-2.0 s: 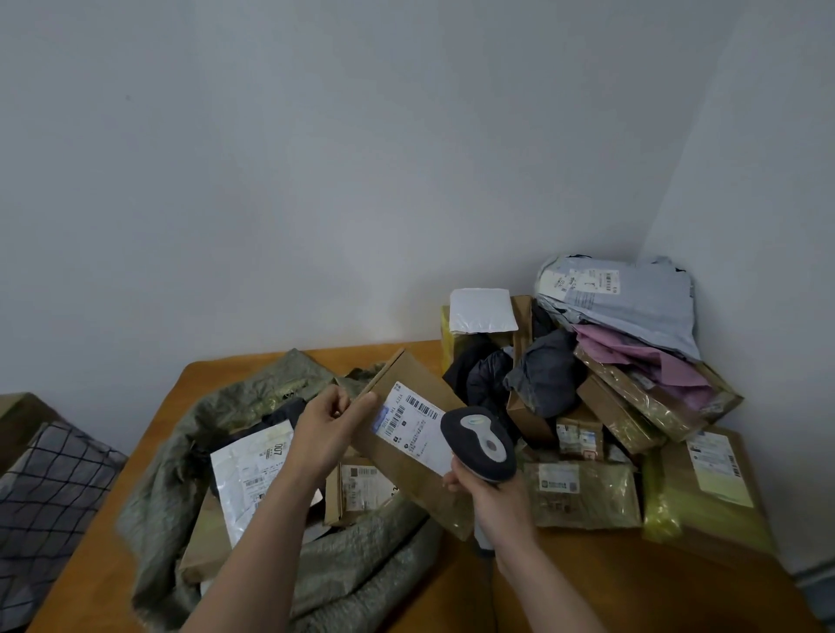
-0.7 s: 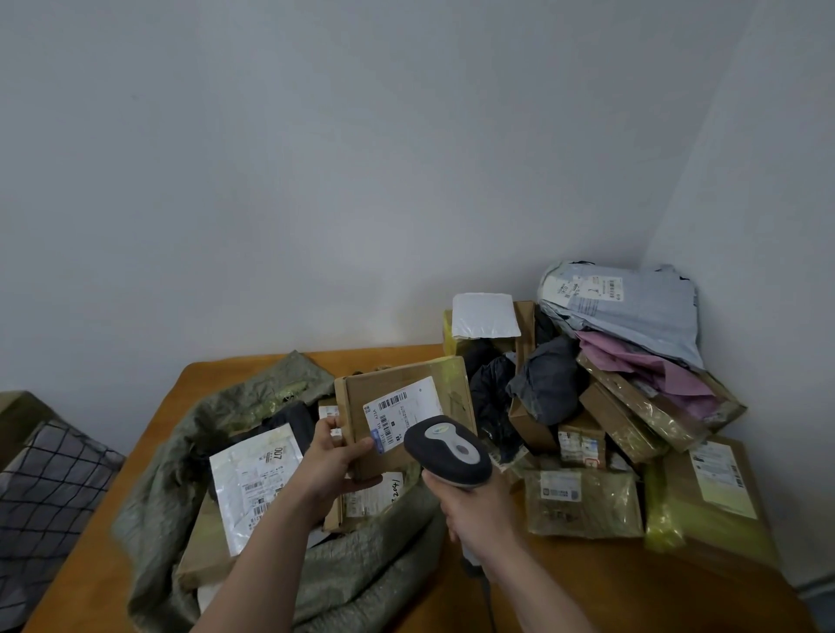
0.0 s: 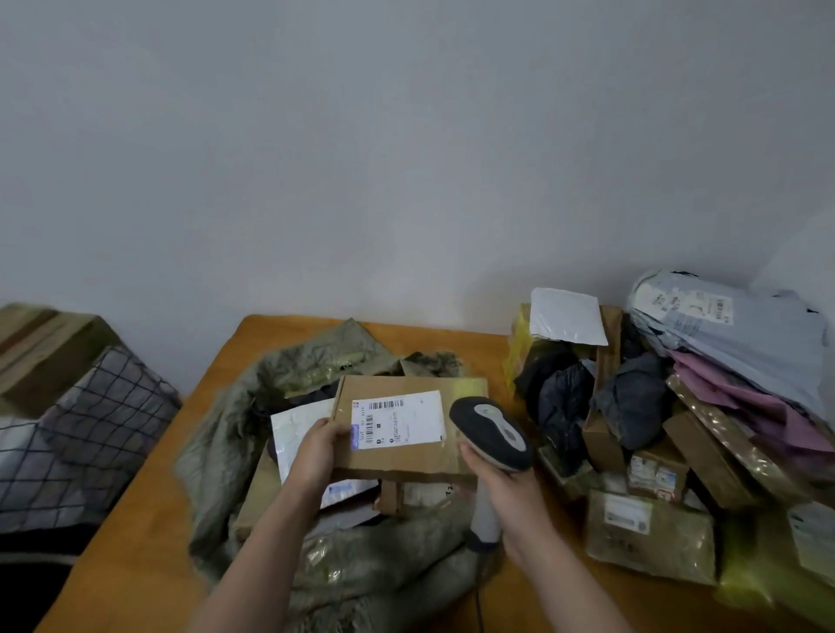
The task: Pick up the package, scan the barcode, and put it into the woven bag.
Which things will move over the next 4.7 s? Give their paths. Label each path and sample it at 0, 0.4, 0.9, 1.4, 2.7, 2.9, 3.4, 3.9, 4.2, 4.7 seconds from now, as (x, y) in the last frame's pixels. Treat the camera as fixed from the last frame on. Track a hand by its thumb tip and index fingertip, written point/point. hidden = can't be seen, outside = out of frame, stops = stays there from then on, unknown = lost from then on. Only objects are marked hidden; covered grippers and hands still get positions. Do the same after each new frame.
handheld barcode scanner: (491, 450) (444, 417) (448, 402) (408, 371) (559, 478) (642, 520) (760, 621) (724, 626) (723, 619) (664, 522)
flat brown cardboard box: (410, 427) (406, 408) (403, 410) (360, 386) (343, 378) stops
tape-wrapped tan box: (650, 536) (650, 536) (650, 536) (650, 536) (650, 536) (650, 536) (633, 539) (626, 583) (638, 567) (577, 507)
green woven bag: (339, 483) (339, 483) (342, 460) (349, 434) (321, 464) stops
left hand: (344, 428)/(356, 429) (328, 366)/(322, 376) (360, 352)/(347, 362) (299, 290)/(313, 274) (433, 396)/(432, 383) (540, 458)/(530, 434) (607, 547)/(596, 497) (620, 616)/(585, 549) (636, 580)/(625, 542) (601, 547)/(595, 519)
right hand: (460, 446)/(481, 423) (414, 412)/(437, 397) (425, 406)/(438, 390) (385, 371)/(396, 357) (529, 469)/(552, 453) (608, 507)/(629, 494) (723, 598)/(747, 591) (697, 605)/(684, 598) (690, 601)/(674, 591) (637, 515)/(632, 501)

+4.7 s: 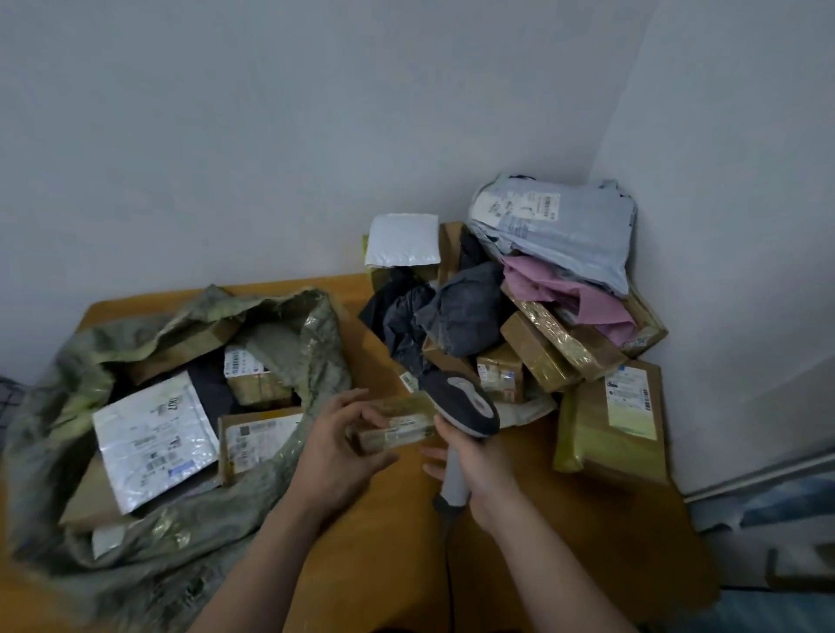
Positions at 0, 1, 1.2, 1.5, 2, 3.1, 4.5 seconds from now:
handheld barcode scanner: (459, 419) (359, 390) (347, 393) (344, 396) (337, 398) (251, 370) (169, 344)
tape-wrapped tan box: (395, 423) (319, 323) (314, 319) (309, 319) (304, 321) (221, 384) (165, 374)
green woven bag: (176, 450) (176, 450) (176, 450) (176, 450) (176, 450) (228, 445) (253, 440)
left hand: (399, 455)/(386, 432) (272, 362)/(261, 344) (262, 355)/(251, 336) (256, 355)/(246, 336) (251, 358)/(239, 340) (123, 359)/(134, 373) (121, 385)/(85, 355)
right hand: (430, 418)/(437, 406) (332, 401)/(345, 426) (319, 407)/(333, 427) (315, 411)/(326, 421) (306, 413)/(317, 416) (218, 384)/(235, 358) (147, 353)/(157, 340)

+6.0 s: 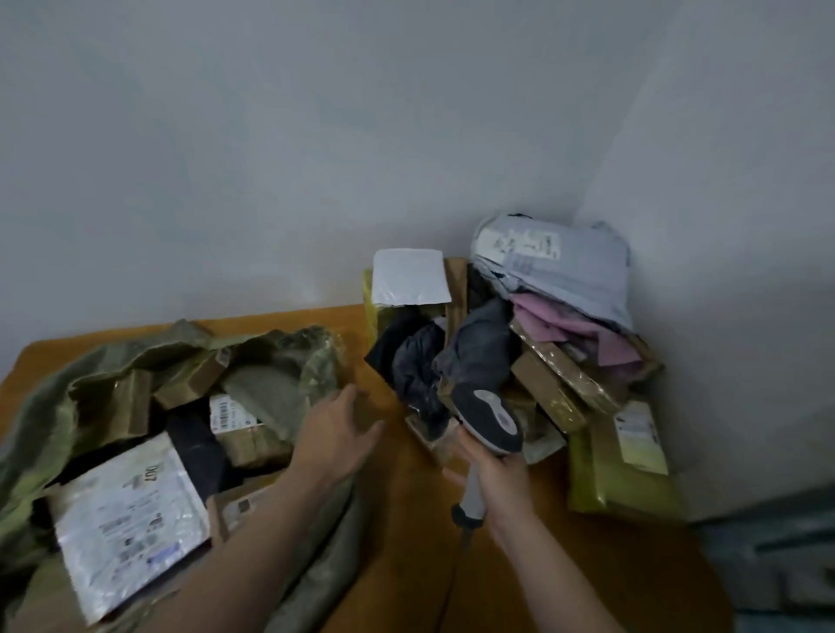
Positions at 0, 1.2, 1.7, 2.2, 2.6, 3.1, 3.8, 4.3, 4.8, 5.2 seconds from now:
handheld barcode scanner: (484, 436) (542, 398) (501, 418) (447, 423) (378, 445) (369, 451) (357, 449) (306, 458) (216, 486) (115, 506)
long dark gray mailer: (478, 347) (490, 361) (443, 364) (370, 406) (290, 367) (275, 365) (270, 366) (236, 408) (179, 462) (113, 489)
green woven bag: (176, 483) (176, 483) (176, 483) (176, 483) (176, 483) (176, 483) (176, 483) (176, 483) (176, 483) (180, 516)
left hand: (385, 421)/(367, 394) (451, 401)/(479, 388) (442, 465)/(429, 441) (362, 455)/(355, 376) (303, 429)/(274, 355) (285, 427)/(254, 353) (281, 426)/(247, 354) (224, 444)/(189, 397) (89, 463)/(79, 480) outside
right hand: (453, 433)/(468, 415) (521, 399)/(509, 374) (463, 419)/(466, 391) (407, 435)/(420, 399) (344, 460)/(356, 477) (333, 471)/(339, 476) (321, 468)/(327, 470) (253, 486)/(279, 443) (175, 517)/(188, 474) (37, 560)/(119, 495)

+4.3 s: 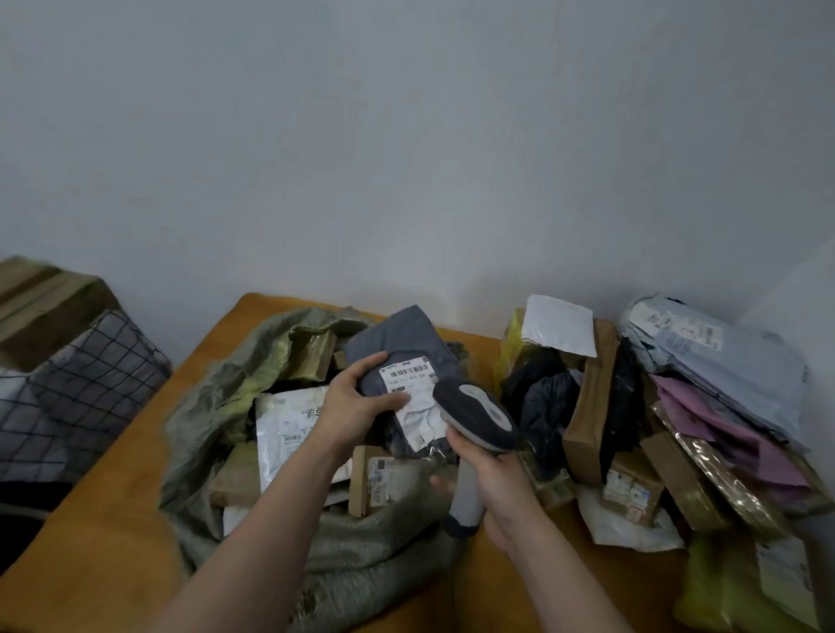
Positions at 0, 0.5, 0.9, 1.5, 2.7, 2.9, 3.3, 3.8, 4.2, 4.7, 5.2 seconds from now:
handheld barcode scanner: (476, 432) (397, 430) (335, 415) (336, 385) (571, 447) (636, 476) (671, 494) (656, 480) (637, 462) (574, 456) (559, 458)
long dark gray mailer: (407, 381) (354, 408) (312, 409) (297, 392) stops
small dark gray mailer: (551, 411) (551, 411) (551, 411) (551, 411) (551, 411) (551, 411) (557, 396) (571, 408) (555, 425) (497, 405) (477, 395)
green woven bag: (317, 467) (317, 467) (324, 453) (319, 451) (316, 433) stops
left hand: (408, 400)/(389, 358) (293, 385)/(276, 397) (208, 379)/(207, 351) (214, 357)/(241, 313) (500, 409)/(493, 383) (559, 427)/(549, 404) (570, 427)/(553, 407) (570, 391)/(565, 376) (539, 441)/(548, 428) (494, 446)/(475, 427) (492, 449)/(488, 410)
right hand: (441, 435)/(450, 415) (365, 440)/(375, 414) (298, 427)/(324, 411) (311, 397)/(314, 386) (548, 437)/(556, 428) (609, 463)/(617, 456) (646, 483)/(651, 469) (633, 471)/(626, 456) (610, 452)/(600, 440) (548, 453)/(541, 437) (530, 462)/(532, 434)

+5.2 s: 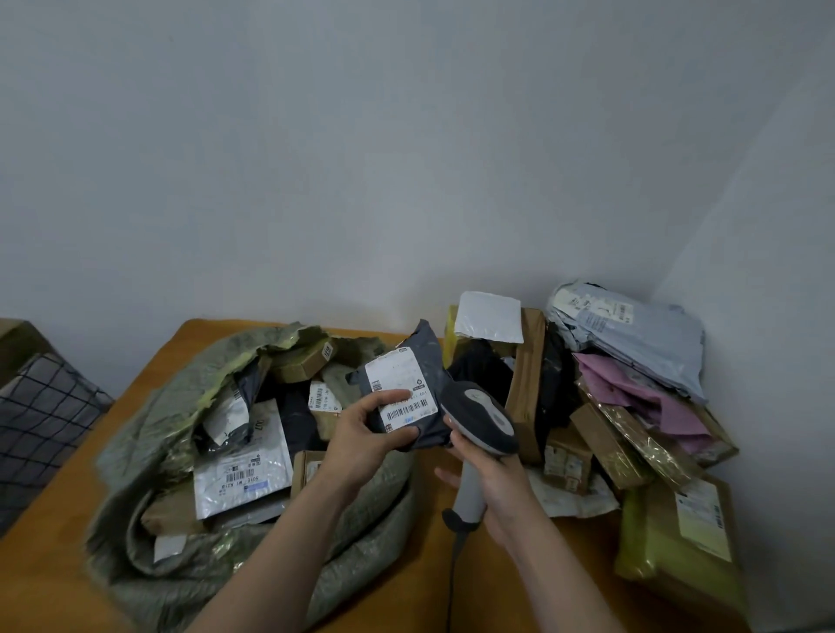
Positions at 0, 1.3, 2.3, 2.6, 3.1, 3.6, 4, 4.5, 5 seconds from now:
handheld barcode scanner: (478, 435) (434, 446) (402, 438) (454, 438) (512, 469) (506, 469) (495, 461) (500, 453) (501, 440)
small dark gray mailer: (404, 388) (371, 368) (319, 428) (313, 427) stops
small black mailer: (481, 369) (481, 369) (481, 369) (481, 369) (485, 382) (451, 427) (423, 403) (428, 406) (429, 427)
left hand: (417, 435)/(412, 399) (382, 422)/(383, 376) (311, 458)/(313, 422) (398, 416)/(401, 388) (470, 397)/(463, 380) (438, 404)/(445, 395) (390, 377)/(387, 385) (385, 425)/(370, 406) (403, 458)/(428, 415)
right hand: (447, 440)/(456, 417) (405, 453)/(407, 466) (376, 442)/(378, 440) (428, 436)/(428, 438) (491, 461)/(491, 462) (483, 460)/(480, 460) (469, 453)/(474, 448) (472, 441)/(476, 438) (472, 447)/(477, 444)

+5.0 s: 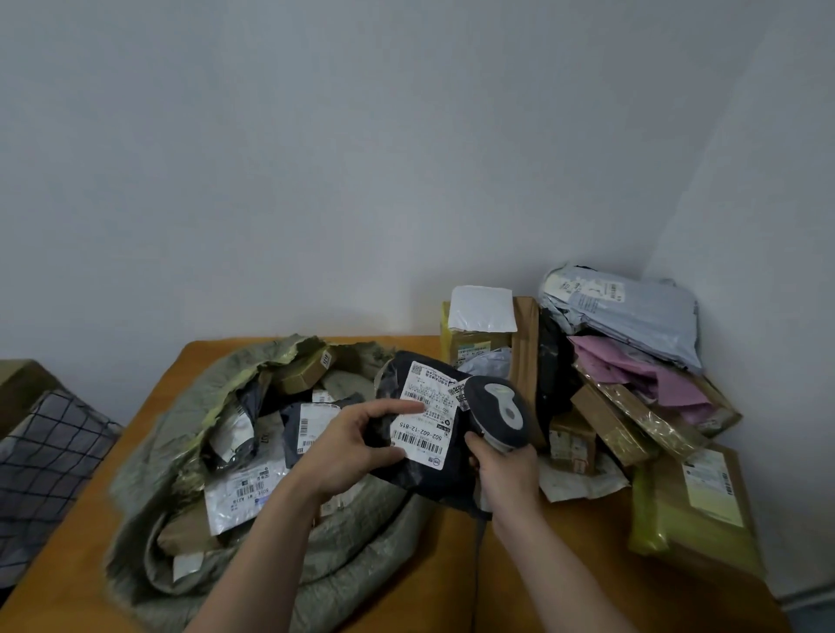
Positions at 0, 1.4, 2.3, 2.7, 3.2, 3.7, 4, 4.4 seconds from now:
handheld barcode scanner: (496, 427) (432, 435) (439, 433) (430, 435) (393, 447) (403, 429) (464, 412) (524, 416)
small black mailer: (425, 422) (359, 375) (366, 391) (357, 397) (314, 431) (324, 425) (311, 409) (311, 409)
left hand: (401, 454)/(421, 409) (367, 418)/(361, 370) (328, 403)/(343, 395) (322, 411)/(338, 401) (294, 430)/(283, 404) (336, 435)/(333, 412) (404, 402)/(404, 379) (488, 366)/(493, 341)
right hand: (469, 436)/(473, 433) (403, 447)/(413, 465) (413, 441)/(425, 461) (404, 445)/(418, 467) (370, 458)/(376, 479) (379, 435)/(383, 437) (437, 408)/(445, 408) (500, 410)/(509, 405)

